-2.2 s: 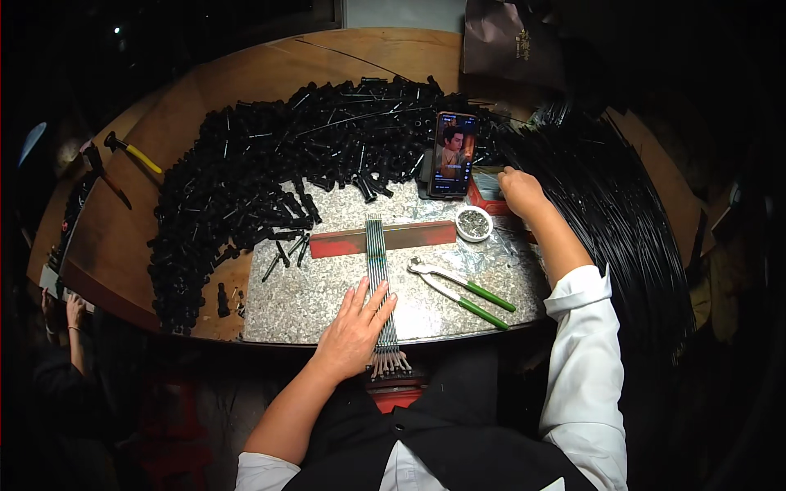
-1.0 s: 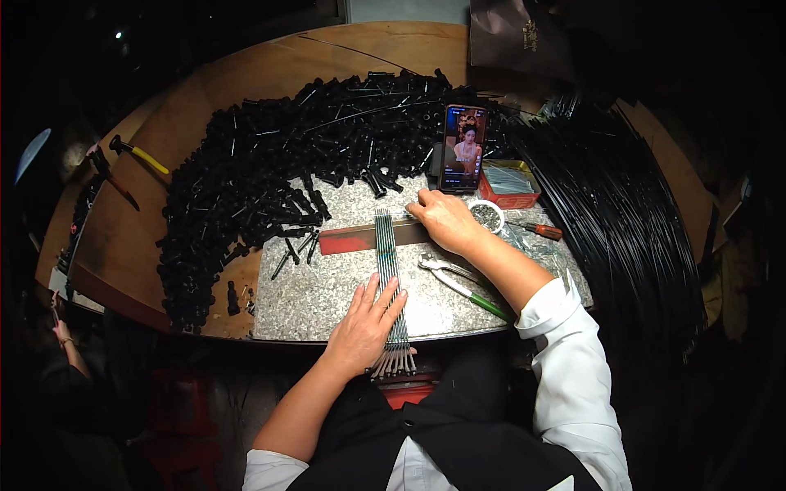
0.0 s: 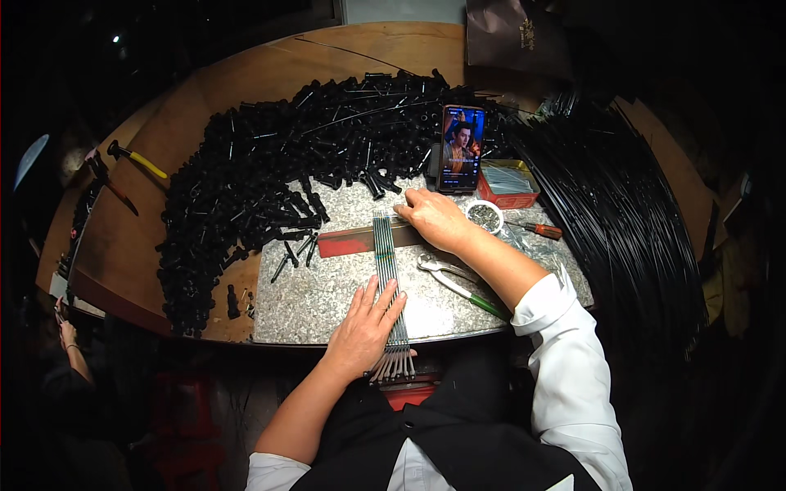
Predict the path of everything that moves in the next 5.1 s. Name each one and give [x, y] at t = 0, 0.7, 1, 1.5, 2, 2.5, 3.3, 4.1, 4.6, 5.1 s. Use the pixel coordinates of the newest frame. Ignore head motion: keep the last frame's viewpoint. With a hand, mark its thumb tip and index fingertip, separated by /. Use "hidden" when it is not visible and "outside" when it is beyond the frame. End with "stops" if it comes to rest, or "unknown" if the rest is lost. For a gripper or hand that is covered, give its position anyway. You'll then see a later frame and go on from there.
bundle of black umbrella ribs: [387, 287] [387, 287] [387, 287] [387, 287] [388, 288] [388, 287] [391, 318] stops
left hand: [414, 351]/[400, 295] [414, 350]/[401, 296] [413, 350]/[402, 296] [411, 346]/[404, 295] [406, 340]/[404, 296] [410, 351]/[399, 297] [423, 356]/[431, 335] stops
right hand: [410, 217]/[406, 213] [410, 215]/[406, 210] [408, 217]/[401, 210] [467, 192]/[450, 177] [516, 178]/[513, 179] [522, 181]/[519, 175] [496, 328]/[472, 316] [490, 333]/[461, 323] stops

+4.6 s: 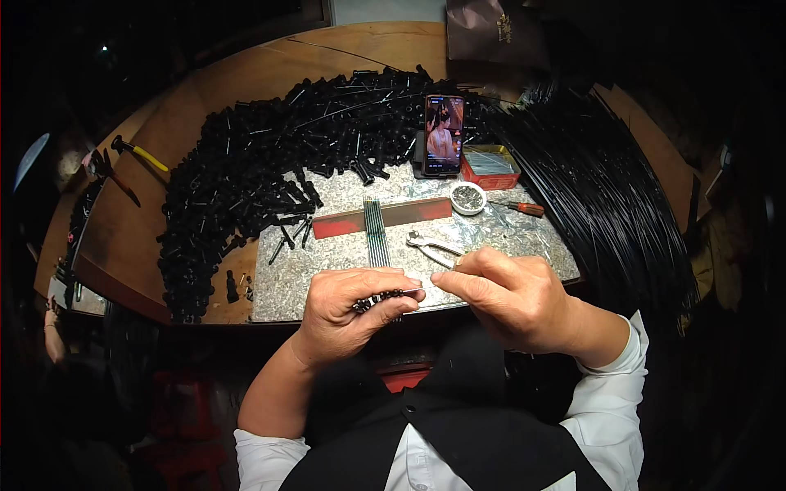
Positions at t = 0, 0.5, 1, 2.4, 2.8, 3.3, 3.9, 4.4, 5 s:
left hand: [412, 304]/[415, 286] [414, 306]/[416, 288] [417, 305]/[420, 287] [424, 322]/[420, 287] [423, 327]/[419, 287] [406, 337]/[408, 277] [385, 299]/[387, 277] [389, 297]/[394, 281] [405, 332]/[405, 300]
right hand: [471, 288]/[444, 273] [472, 290]/[448, 272] [472, 278]/[453, 266] [459, 291]/[430, 276] [453, 295]/[418, 276] [443, 303]/[418, 281] [453, 289]/[432, 268] [454, 292]/[419, 269] [404, 313]/[385, 290]

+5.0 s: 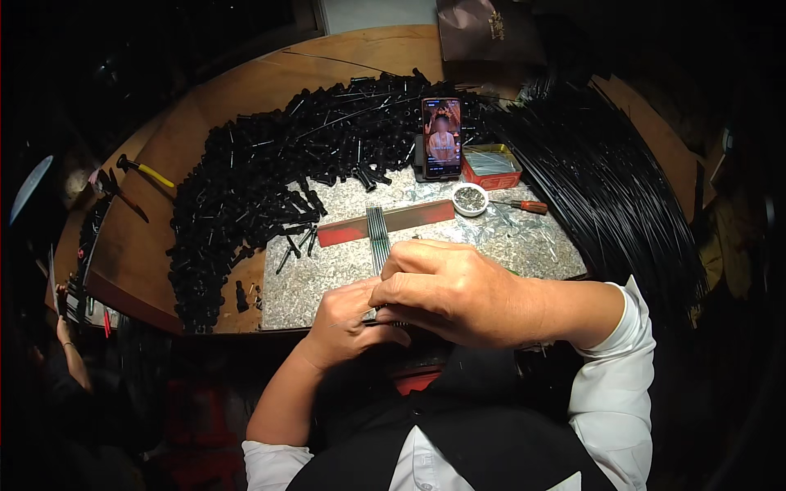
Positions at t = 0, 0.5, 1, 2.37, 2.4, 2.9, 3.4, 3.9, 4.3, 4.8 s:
bundle of black umbrella ribs: [382, 264] [391, 288] [359, 255] [442, 250] [434, 262] [405, 307] [403, 354] [432, 343] [406, 339] [407, 340]
thin metal wire: hidden hidden hidden hidden hidden [436, 314] [436, 331] hidden hidden hidden
left hand: [407, 336]/[405, 305] [404, 329]/[403, 290] [392, 270]/[390, 271] [434, 371]/[443, 357] [435, 372]/[443, 358] [403, 364]/[413, 346] [400, 312]/[407, 274] [414, 381]/[369, 256] [248, 254]/[244, 247] [246, 257]/[244, 252]
right hand: [400, 318]/[379, 297] [383, 246]/[395, 234] outside [415, 302]/[431, 300] [411, 313]/[428, 307] [399, 353]/[403, 345] [395, 376]/[390, 360] [399, 320]/[391, 316] [395, 311]/[393, 317] [394, 310]/[392, 315]

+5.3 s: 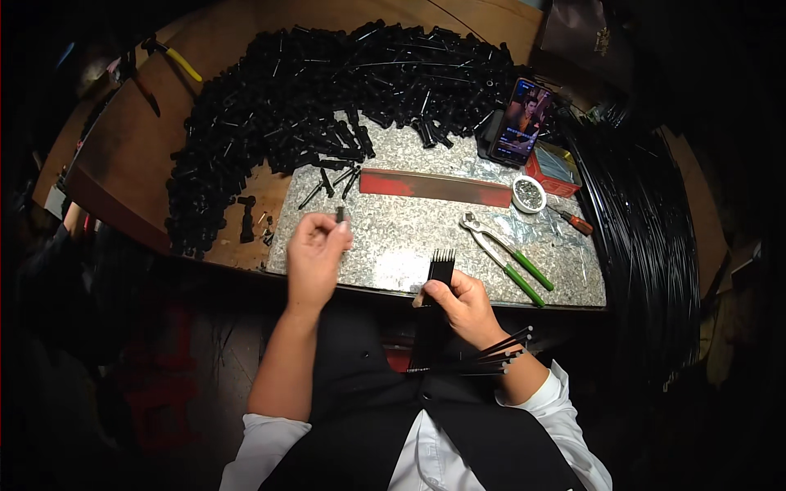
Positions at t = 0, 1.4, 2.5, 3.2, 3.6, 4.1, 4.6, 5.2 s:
black plastic umbrella runner: [340, 220] [399, 237] [415, 248] [418, 249] [415, 251] [419, 260] [417, 257] [413, 263]
thin metal wire: hidden hidden [416, 258] [420, 257] [421, 259] [437, 265] [435, 266] [444, 264]
left hand: [339, 229]/[337, 225] [394, 235]/[399, 210] [407, 244]/[421, 223] [413, 271]/[420, 249] [414, 268]/[414, 250] [414, 274]/[423, 257] [415, 271]/[425, 261] [400, 270]/[423, 266]
right hand: [427, 283]/[422, 292] [425, 287]/[413, 297] [422, 285]/[412, 299] [421, 283]/[414, 291] [417, 292]/[414, 291] [419, 295]/[424, 302] [418, 293]/[437, 305] [418, 298]/[430, 310]

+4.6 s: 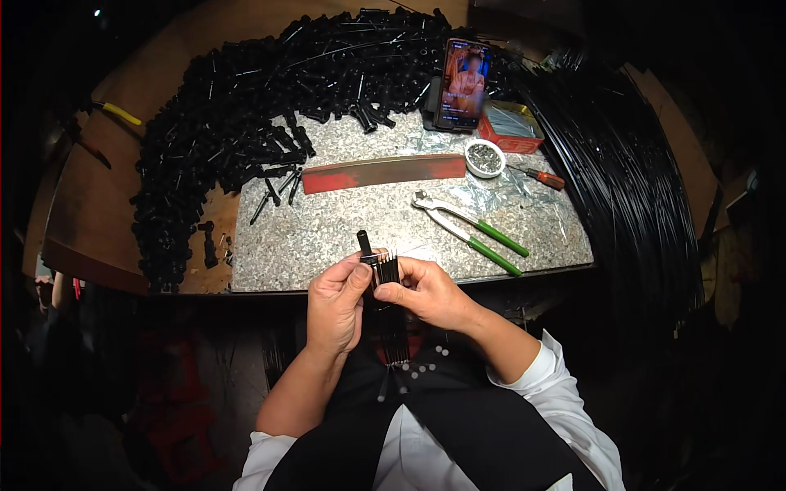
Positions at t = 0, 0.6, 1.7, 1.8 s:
thin metal wire: [388, 255] [397, 252] [405, 246] [403, 244]
right hand: [376, 287]/[401, 295] [375, 292]/[393, 302] [401, 290]/[410, 285] [410, 290]/[421, 283]

